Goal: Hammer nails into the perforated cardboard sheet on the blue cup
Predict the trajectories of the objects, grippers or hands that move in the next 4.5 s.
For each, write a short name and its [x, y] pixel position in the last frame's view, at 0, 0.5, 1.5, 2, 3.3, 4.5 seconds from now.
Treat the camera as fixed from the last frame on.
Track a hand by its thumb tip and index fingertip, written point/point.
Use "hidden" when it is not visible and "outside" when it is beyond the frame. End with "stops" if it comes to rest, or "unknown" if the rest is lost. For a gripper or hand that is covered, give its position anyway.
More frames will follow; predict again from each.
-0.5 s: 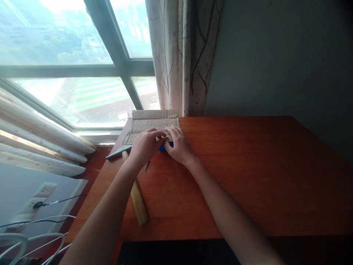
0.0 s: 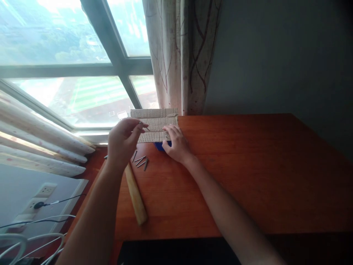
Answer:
metal nail: [146, 129] hidden hidden [143, 141] hidden hidden
right hand: [165, 140]/[162, 129] [165, 140]/[163, 129] [166, 140]/[163, 125] [166, 140]/[164, 125] [166, 140]/[164, 125] [176, 131]/[170, 124]

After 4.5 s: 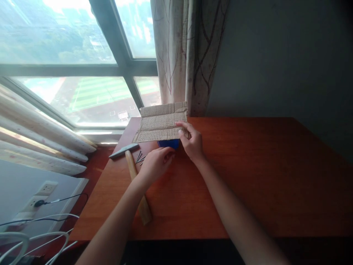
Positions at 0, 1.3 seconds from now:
left hand: [171, 157]/[174, 154] [199, 170]/[199, 170]
right hand: [181, 131]/[176, 125] [179, 147]/[176, 140]

